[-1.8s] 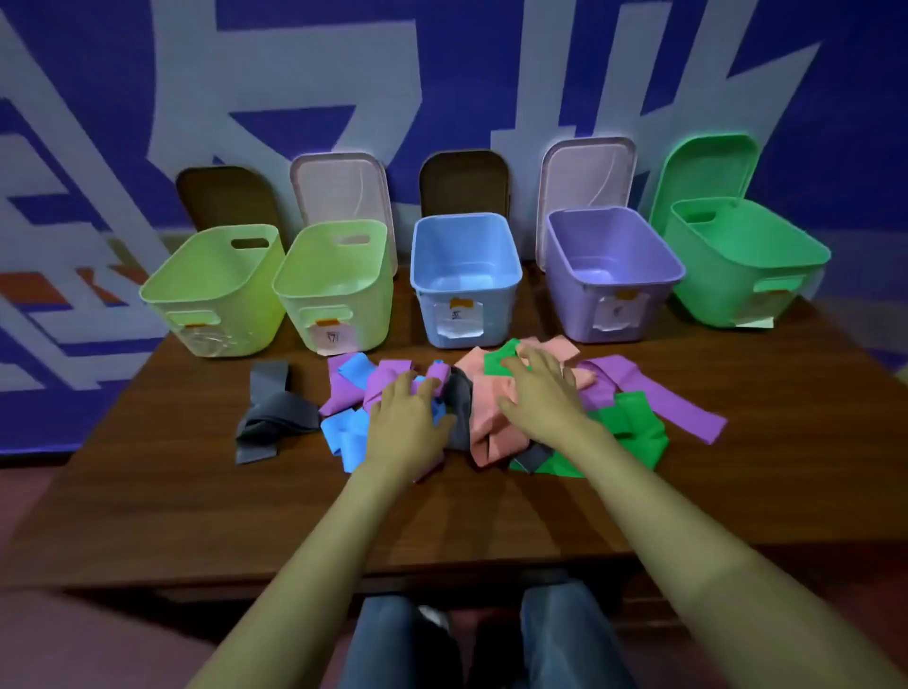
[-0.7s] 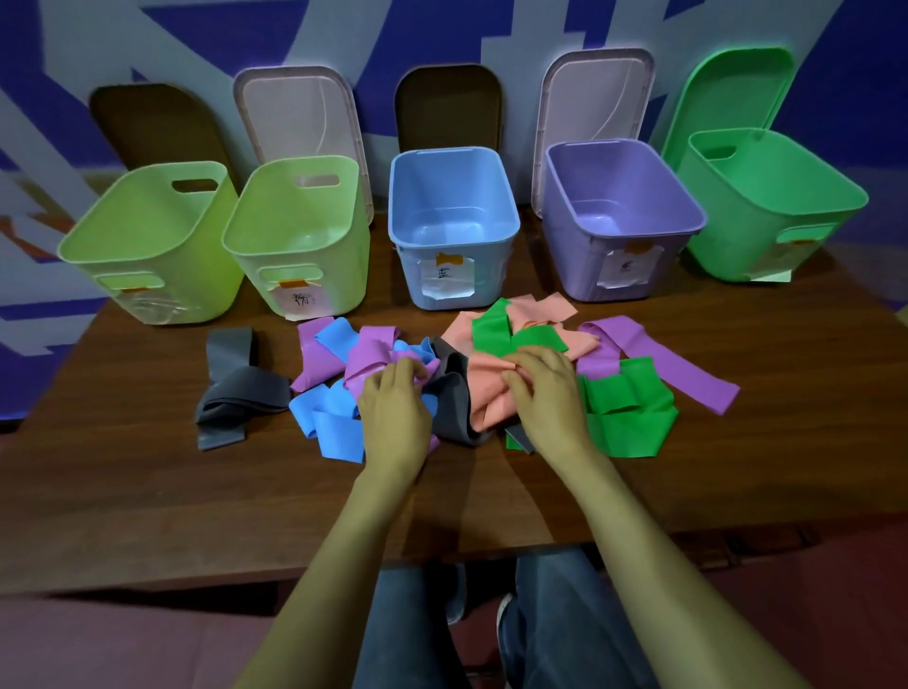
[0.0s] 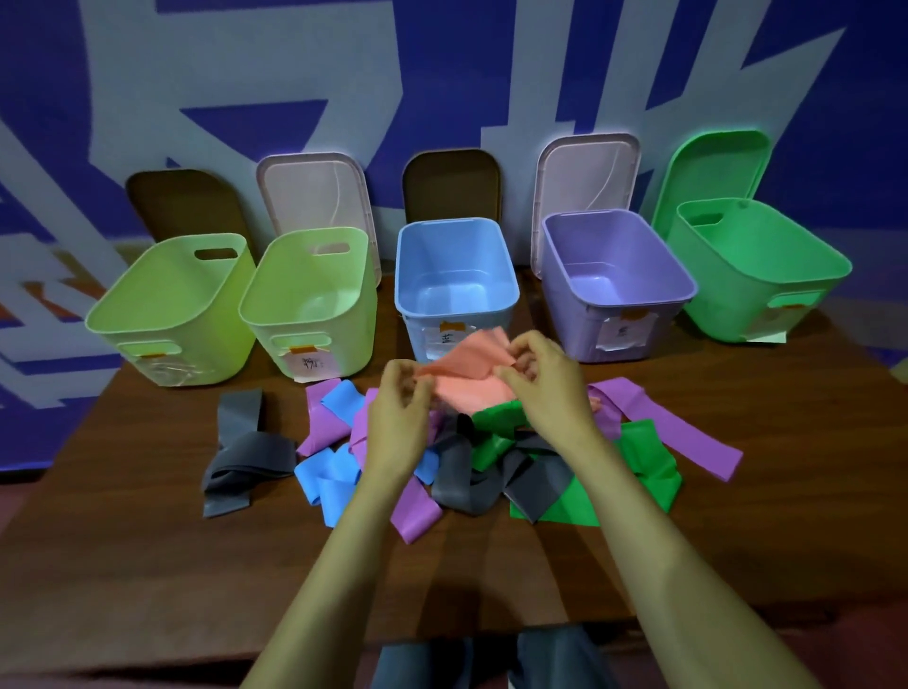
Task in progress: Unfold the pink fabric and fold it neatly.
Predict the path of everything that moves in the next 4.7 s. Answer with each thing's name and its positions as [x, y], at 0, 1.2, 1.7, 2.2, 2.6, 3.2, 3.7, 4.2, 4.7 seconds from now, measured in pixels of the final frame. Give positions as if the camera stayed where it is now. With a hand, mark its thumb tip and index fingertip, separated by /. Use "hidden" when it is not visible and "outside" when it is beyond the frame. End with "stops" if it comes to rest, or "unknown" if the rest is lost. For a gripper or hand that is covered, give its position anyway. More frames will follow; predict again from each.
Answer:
pink fabric band: [465, 372] [453, 382] [453, 442] [468, 420] [455, 371] [427, 365] [422, 369] [429, 381] [440, 365]
left hand: [429, 377]/[428, 375] [473, 364]/[456, 343] [445, 366]/[456, 339] [463, 404]/[485, 380] [466, 379]/[457, 372] [390, 338]/[403, 358] [378, 338]/[355, 343] [414, 385]/[383, 418] [399, 400]/[391, 413]
right hand: [501, 369]/[506, 355] [480, 320]/[461, 304] [457, 339]/[463, 341] [464, 360]/[460, 369] [459, 350]/[460, 338] [476, 318]/[476, 318] [465, 328]/[468, 322] [509, 320]/[483, 324] [528, 286]/[505, 271]

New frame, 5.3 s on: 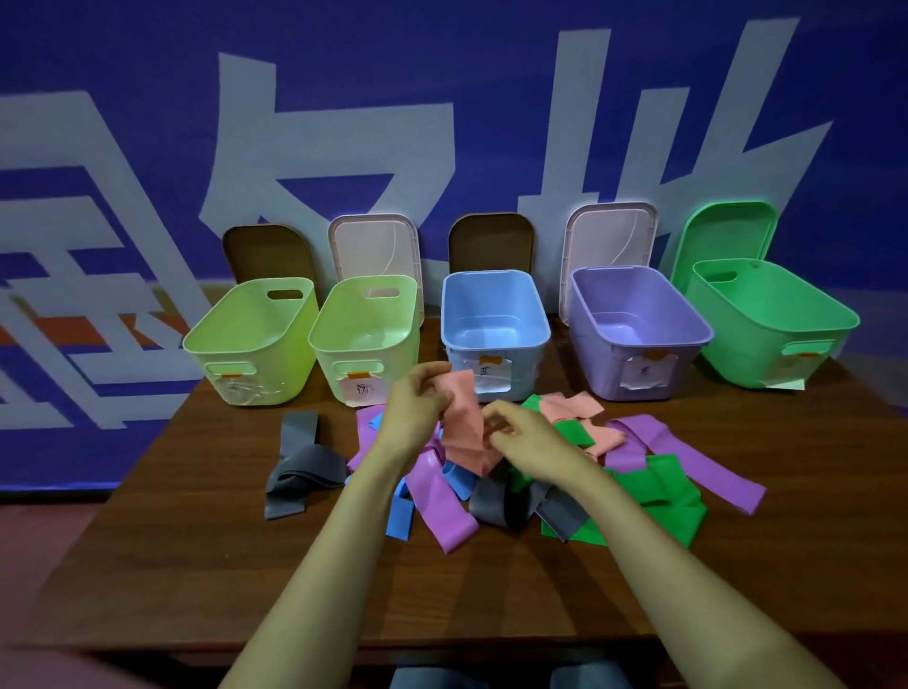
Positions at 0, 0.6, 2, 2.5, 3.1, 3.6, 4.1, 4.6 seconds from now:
pink fabric band: [465, 422] [452, 399] [418, 355] [361, 430] [296, 453] [340, 438] [319, 455] [328, 484]
dark gray fabric band: [302, 466] [302, 466] [302, 466] [302, 466] [302, 466] [356, 435] [347, 450] [328, 458]
left hand: [444, 395]/[450, 367] [420, 383]/[412, 359] [433, 335]/[411, 320] [352, 435]/[356, 445] [270, 466]/[274, 479] [330, 422]/[332, 438] [297, 450]/[299, 462] [319, 506]/[308, 496]
right hand: [496, 441]/[476, 431] [468, 417]/[461, 366] [421, 240]/[391, 231] [396, 318]/[398, 318] [307, 410]/[308, 414] [372, 391]/[367, 393] [358, 405]/[357, 406] [371, 390]/[369, 388]

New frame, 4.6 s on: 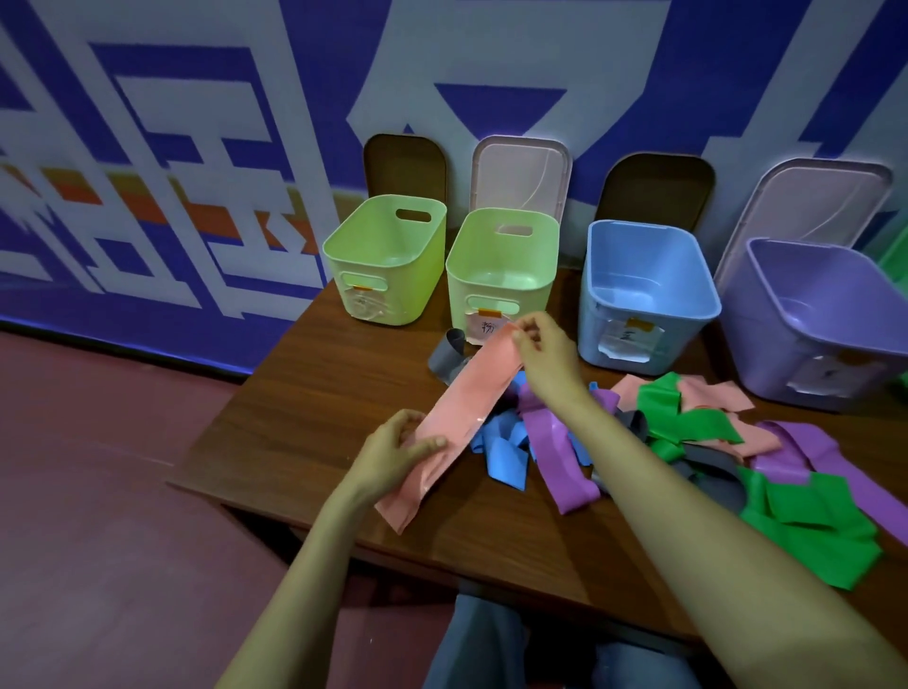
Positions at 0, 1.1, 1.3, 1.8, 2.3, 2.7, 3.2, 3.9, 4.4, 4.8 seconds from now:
pink fabric band: [457, 416] [495, 328] [512, 326] [494, 350] [458, 481] [452, 498] [452, 499] [438, 494] [445, 499] [445, 499]
green fabric band: [674, 413] [674, 413] [674, 413] [674, 413] [674, 413] [674, 413] [674, 413] [674, 413] [674, 413] [697, 412]
left hand: [447, 436]/[432, 422] [472, 415]/[472, 423] [472, 416]/[464, 421] [419, 405]/[406, 402] [346, 450]/[363, 435] [360, 467]/[356, 451] [367, 475]/[349, 453] [490, 498]/[482, 486] [663, 441]/[662, 425] [679, 418]/[677, 397]
right hand: [516, 330]/[512, 328] [529, 189]/[513, 188] [561, 184]/[547, 185] [611, 252]/[603, 240] [536, 474]/[542, 461] [544, 524]/[543, 517] [545, 528]/[551, 518] [542, 551]/[538, 533] [715, 461]/[709, 450] [744, 408]/[722, 385]

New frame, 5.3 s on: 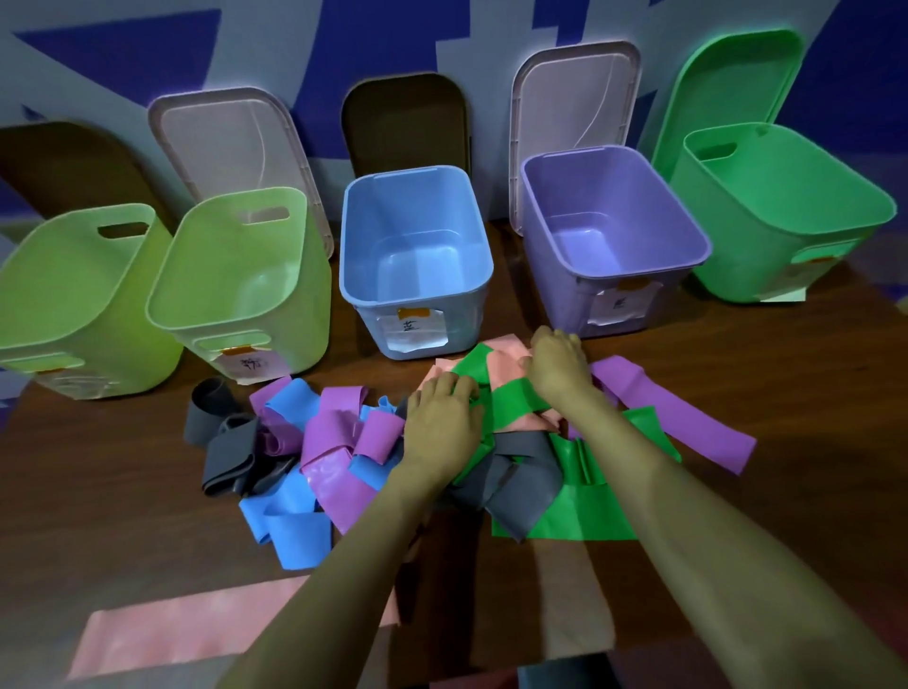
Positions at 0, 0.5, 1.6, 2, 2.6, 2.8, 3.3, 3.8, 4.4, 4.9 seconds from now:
pink fabric band: [508, 358] [516, 336] [390, 203] [350, 276] [373, 332] [424, 335] [390, 416] [371, 404] [391, 397] [389, 420]
green fabric band: [492, 393] [489, 394] [480, 407] stops
left hand: [477, 399]/[470, 391] [478, 423]/[475, 399] [341, 166]/[360, 193] [316, 224]/[324, 278] [380, 350]/[391, 343] [378, 303]/[394, 275] [336, 206]/[366, 200] [338, 223]/[337, 242] [280, 262]/[264, 277] [334, 320]/[350, 302]
right hand: [532, 353]/[541, 339] [547, 309]/[537, 297] outside [416, 51]/outside outside [357, 78]/[324, 92] [356, 158]/[344, 100] [345, 186]/[330, 200] [363, 235]/[358, 265] [401, 260]/[373, 270]

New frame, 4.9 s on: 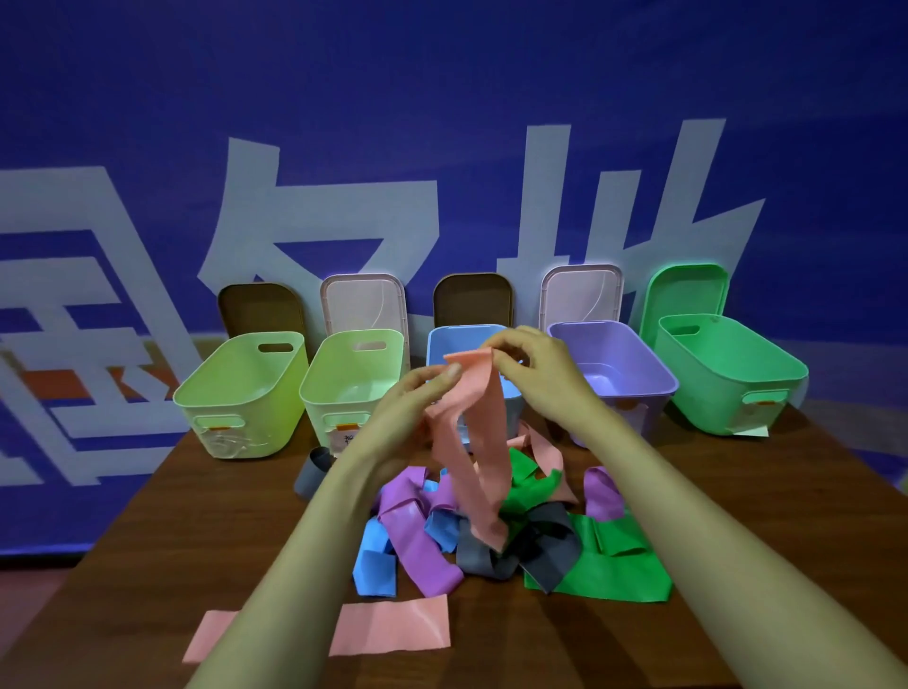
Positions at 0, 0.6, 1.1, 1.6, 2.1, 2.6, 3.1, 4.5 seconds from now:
pink fabric band: [477, 438] [457, 435] [470, 416] [458, 416] [421, 469] [375, 575] [334, 608] [331, 631]
left hand: [469, 369]/[463, 373] [464, 363]/[445, 344] [469, 385]/[461, 371] [467, 422]/[467, 410] [388, 499]/[379, 510] [305, 566]/[301, 554] [247, 603]/[240, 574] [228, 625]/[227, 596]
right hand: [493, 353]/[480, 356] [463, 342]/[456, 345] [459, 304]/[443, 306] [456, 290]/[439, 293] [506, 389]/[497, 388] [481, 524]/[460, 510] [449, 612]/[445, 586] [446, 616]/[448, 602]

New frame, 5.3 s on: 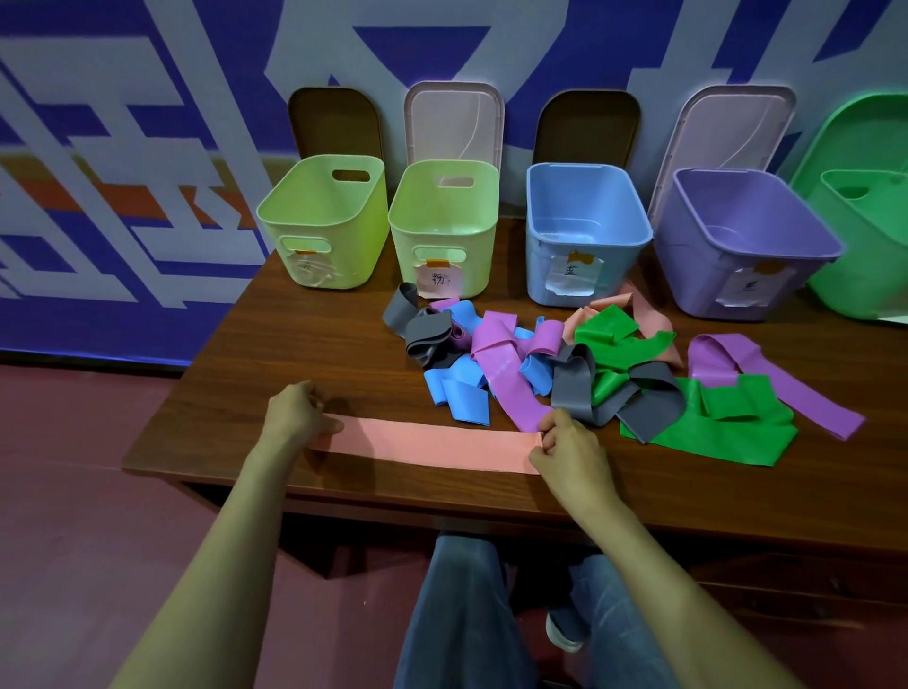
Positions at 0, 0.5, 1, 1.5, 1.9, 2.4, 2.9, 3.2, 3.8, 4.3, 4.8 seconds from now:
pink fabric band: [431, 445] [410, 442] [400, 438] stops
pink fabric band: [643, 308] [643, 308] [643, 308] [642, 308] [665, 294] [715, 224] [741, 176] [751, 211] [732, 233] [685, 233] [696, 269]
green fabric band: [619, 338] [619, 338] [619, 338] [626, 337] [623, 334] [623, 337] [697, 306] [681, 345] [682, 206] [660, 270] [639, 252]
green fabric band: [609, 385] [609, 385] [609, 385] [609, 385] [609, 385] [696, 356] [778, 361] [662, 395] [801, 351] stops
left hand: [341, 425]/[327, 403] [479, 442]/[469, 434] [591, 363]/[586, 354] [624, 339]/[618, 326] [624, 342]/[612, 339] [620, 299]/[618, 296] [667, 248]/[656, 262] [700, 364]/[647, 331] [706, 156]/[724, 129] [658, 221]/[671, 212] [621, 178]/[639, 169]
right hand: [541, 450]/[543, 436] [538, 454]/[550, 434] [647, 361]/[648, 353] [654, 328]/[675, 314] [692, 285]/[683, 271] [769, 142]/[741, 115] [837, 25]/[796, 34] [788, 109]/[765, 140] [745, 201]/[761, 213] [752, 165]/[739, 144] [773, 174]/[769, 158]

